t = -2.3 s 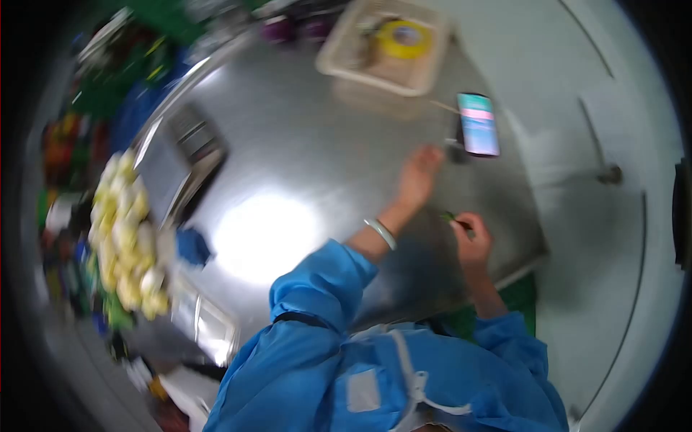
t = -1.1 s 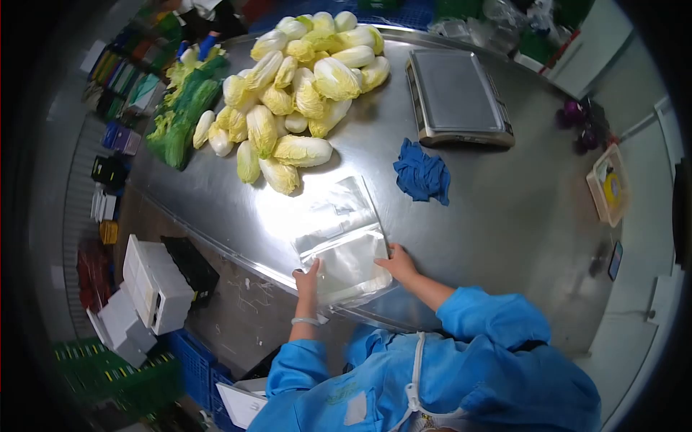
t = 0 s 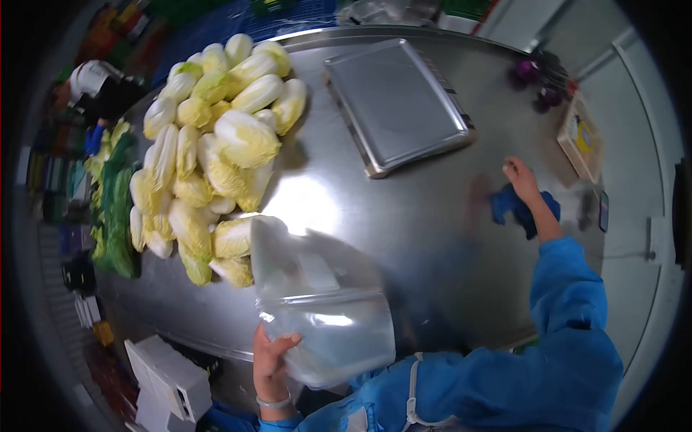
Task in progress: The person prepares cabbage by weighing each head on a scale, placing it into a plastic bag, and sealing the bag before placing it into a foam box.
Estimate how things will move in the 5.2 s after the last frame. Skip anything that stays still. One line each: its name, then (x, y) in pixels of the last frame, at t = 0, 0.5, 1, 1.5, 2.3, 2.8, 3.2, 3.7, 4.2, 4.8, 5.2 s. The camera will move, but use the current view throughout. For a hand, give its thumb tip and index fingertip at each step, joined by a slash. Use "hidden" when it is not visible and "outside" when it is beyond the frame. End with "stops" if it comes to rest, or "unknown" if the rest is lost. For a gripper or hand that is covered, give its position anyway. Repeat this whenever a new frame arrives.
stack of clear plastic bags: (322, 308) (303, 326) (297, 336) (301, 338) (311, 334) (333, 359) (426, 342) (461, 297) (456, 282) (454, 301) (499, 335)
digital weighing scale: (398, 106) (395, 106) (371, 199) (366, 213) (391, 181) (406, 162) (402, 193) stops
left hand: (299, 339)/(289, 313) (292, 357)/(281, 335) (278, 365)/(267, 343) (282, 364)/(269, 341) (288, 360)/(272, 337) (315, 386)/(292, 357) (416, 387)/(394, 353) (435, 326)/(418, 314) (450, 308)/(458, 297) (455, 334)/(450, 318) (506, 373)/(510, 356)
right hand: (505, 167)/(507, 163) (470, 127)/(466, 134) (398, 291)/(390, 287) (443, 189)/(430, 196) (459, 185)/(456, 178) (438, 218)/(471, 194) (488, 270)/(472, 259) (497, 327)/(511, 305) (467, 304)/(471, 296) (498, 331)/(502, 326) outside

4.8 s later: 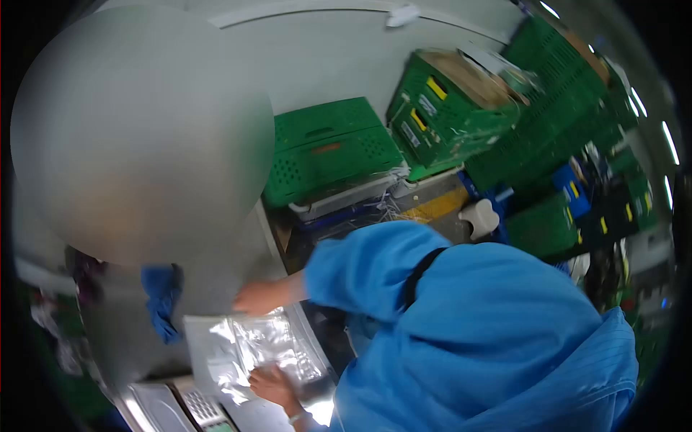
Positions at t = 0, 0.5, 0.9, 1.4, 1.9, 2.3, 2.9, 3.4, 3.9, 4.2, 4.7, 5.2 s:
stack of clear plastic bags: (254, 351) (233, 339) stops
brown sheets: (470, 78) (470, 78) (486, 62) (496, 60) (479, 54) (485, 41) (493, 49) (514, 75) (596, 148) stops
white paper sheets: hidden hidden (468, 71) (467, 73) (474, 66) (481, 60) (479, 61) hidden hidden hidden hidden hidden
translucent plastic sheet: hidden hidden hidden (446, 55) (450, 66) (454, 77) (448, 81) (494, 54) (571, 202) (556, 362) (548, 408) (570, 401)
left hand: (269, 364)/(258, 371) (261, 342)/(245, 339) (397, 148)/(396, 146) (441, 71)/(435, 76) (429, 57)/(425, 54) (430, 58)/(418, 52) (425, 52)/(421, 51) (483, 43)/(477, 32) (571, 226)/(579, 220) (558, 308)/(566, 310) (563, 367)/(556, 371) (586, 381)/(586, 381)
right hand: (252, 317)/(249, 309) (446, 129)/(454, 111) (488, 81)/(487, 80) (489, 83)/(489, 83) (473, 86)/(475, 83) (495, 81)/(496, 80) (487, 88)/(488, 88) (482, 97)/(482, 87) (531, 235)/(540, 231) (536, 370)/(536, 368) (531, 407)/(528, 408) (533, 426)/(533, 425)

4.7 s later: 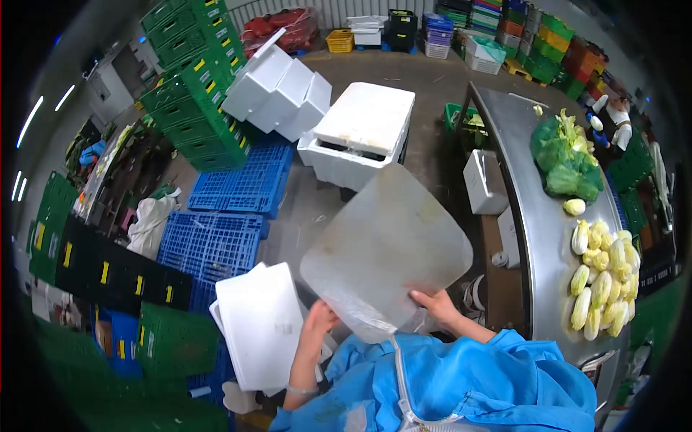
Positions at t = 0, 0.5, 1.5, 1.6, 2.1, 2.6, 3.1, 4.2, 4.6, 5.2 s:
translucent plastic sheet: (386, 252) (305, 147) (241, 100) (242, 96) (256, 85) (280, 69) hidden (547, 342) (553, 389) (555, 416)
white foam lid: (263, 50) (263, 50) (263, 50) (263, 50) (285, 41) (369, 101) hidden hidden hidden hidden
white foam box: (255, 84) (255, 84) (258, 96) (258, 97) (257, 85) (270, 57) (416, 60) outside outside outside
left hand: (324, 310)/(328, 298) (262, 155)/(261, 150) (236, 93)/(236, 91) (238, 92)/(238, 90) (246, 82)/(249, 80) (266, 71)/(271, 69) (324, 76)/(328, 77) (564, 324)/(568, 340) (592, 345)/(594, 350) (589, 390)/(587, 390)
right hand: (412, 294)/(407, 284) (384, 189)/(380, 188) (273, 56)/(282, 51) (261, 49)/(276, 49) (310, 46)/(308, 48) (365, 135)/(375, 143) (389, 87)/(411, 106) outside outside outside

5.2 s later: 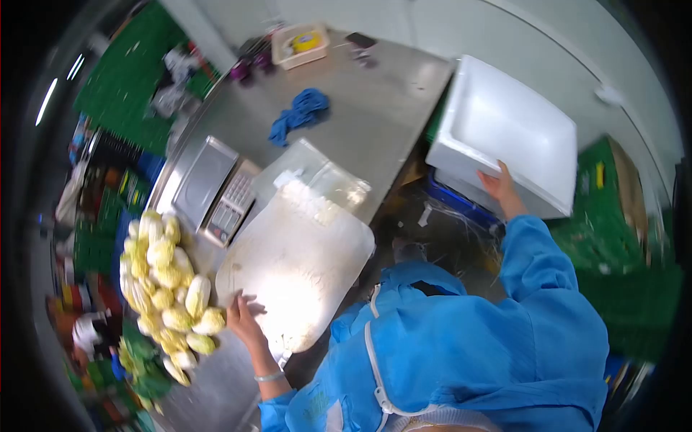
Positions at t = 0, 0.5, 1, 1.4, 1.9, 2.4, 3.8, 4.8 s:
translucent plastic sheet: (294, 268) (311, 216) (294, 206) (279, 201) (283, 196) (289, 198) (297, 201) (318, 208)
white foam box: (506, 138) (486, 119) stops
napa cabbage head: (198, 295) (198, 295) (197, 295) (190, 253) (196, 180) (195, 188) (204, 187) (304, 198)
left hand: (239, 298)/(241, 291) (265, 247)/(269, 241) (203, 294)/(184, 283) (190, 252)/(175, 245) (201, 180)/(181, 167) (318, 257)/(321, 248) (204, 184)/(197, 181) (283, 211)/(286, 214)
right hand: (499, 158)/(485, 166) (359, 178)/(355, 176) (334, 172)/(326, 155) (306, 201)/(299, 198) (322, 197)/(319, 197) (370, 219)/(372, 222) (299, 213)/(289, 204) (308, 178)/(310, 175)

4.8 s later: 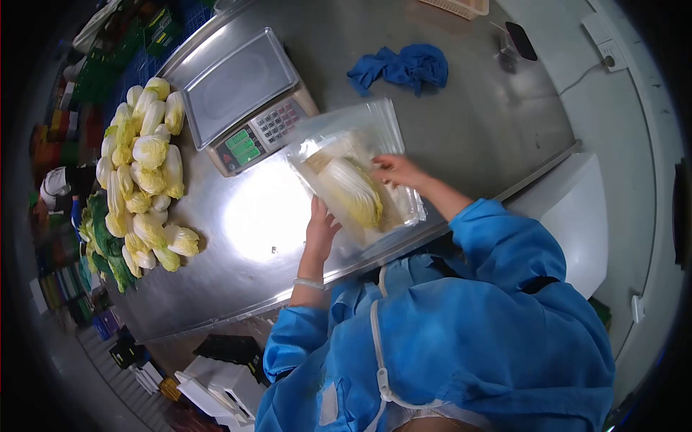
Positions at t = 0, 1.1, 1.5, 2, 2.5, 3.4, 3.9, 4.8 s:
translucent plastic sheet: (357, 189) (425, 247) (423, 246) (371, 220) (328, 246) (365, 113) stops
napa cabbage head: (353, 191) (422, 259) (421, 258) (366, 238) (314, 282) (300, 297) (321, 293) (321, 289)
single clear plastic bag: hidden (356, 209) (358, 206) (370, 210) (309, 288) (308, 310) (341, 306) (343, 303)
left hand: (322, 199)/(320, 192) (369, 208)/(368, 205) (366, 208)/(369, 204) (363, 251)/(363, 234) (299, 287)/(314, 296) (275, 311)/(296, 316) (337, 332)/(344, 325) (328, 336)/(323, 329)
right hand: (372, 172)/(374, 161) (433, 251)/(422, 234) (424, 246)/(413, 232) (372, 234)/(382, 197) (322, 319)/(313, 294) (345, 292)/(342, 288) (362, 345)/(352, 341) (396, 296)/(380, 294)

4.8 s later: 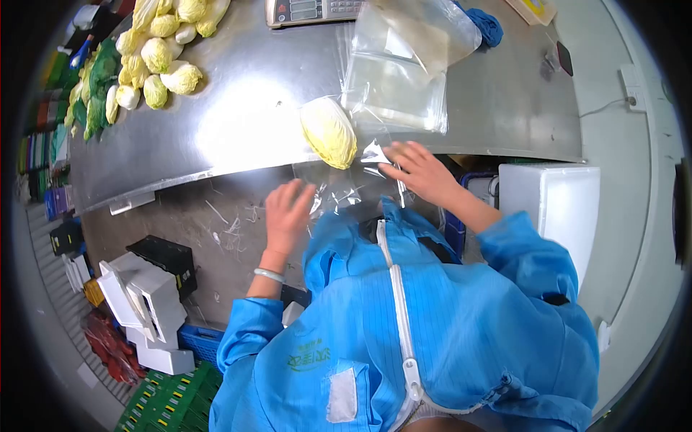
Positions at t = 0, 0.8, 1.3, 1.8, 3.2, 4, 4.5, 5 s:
translucent plastic sheet: (427, 32) (427, 32) (427, 32) (427, 32) (427, 32) (370, 63) (341, 96) (341, 96)
white foam box: (551, 216) (551, 216) (551, 216) (568, 234) (552, 109) stops
napa cabbage head: (329, 132) (326, 133) (380, 98) (585, 235) (540, 71) hidden hidden hidden
napa cabbage head: (157, 55) (157, 55) (157, 55) (157, 55) (157, 55) (152, 50) (200, 3) outside
single clear plastic bag: (346, 160) (326, 142) (378, 112) (577, 235) (540, 73) hidden hidden hidden
left hand: (305, 204)/(308, 183) (301, 158)/(305, 165) (356, 125)/(356, 93) (556, 186)/(556, 162) (481, 61)/(475, 34) (167, 44)/(137, 56) (190, 12)/(184, 13) outside
right hand: (406, 178)/(391, 164) (346, 161)/(344, 131) (413, 85)/(395, 84) (582, 249)/(577, 238) (548, 74)/(552, 84) (301, 75)/(316, 63) (196, 11)/outside outside

